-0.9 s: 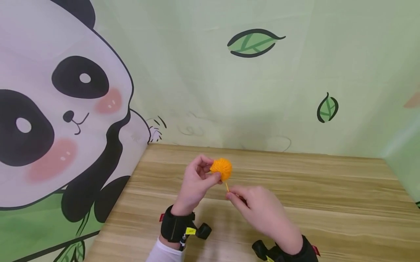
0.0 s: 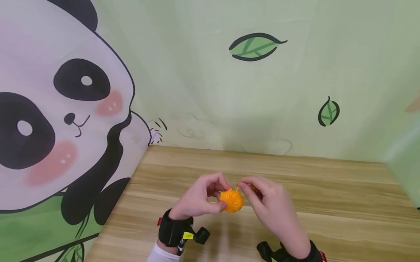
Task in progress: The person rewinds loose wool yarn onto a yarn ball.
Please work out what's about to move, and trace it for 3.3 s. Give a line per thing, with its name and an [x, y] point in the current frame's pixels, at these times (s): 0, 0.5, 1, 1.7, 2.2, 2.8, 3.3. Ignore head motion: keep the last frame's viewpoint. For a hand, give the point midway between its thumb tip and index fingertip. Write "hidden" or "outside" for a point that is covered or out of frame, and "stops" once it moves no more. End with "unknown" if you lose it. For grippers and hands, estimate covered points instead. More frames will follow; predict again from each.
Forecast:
orange yarn ball: [232, 201] [222, 174] [222, 176] [221, 171] [225, 183] [231, 188] [233, 181]
left hand: [225, 193] [215, 170] [218, 174] [215, 169] [220, 178] [225, 182] [226, 177]
right hand: [234, 181] [225, 193] [228, 192] [224, 194] [229, 185] [232, 174] [229, 177]

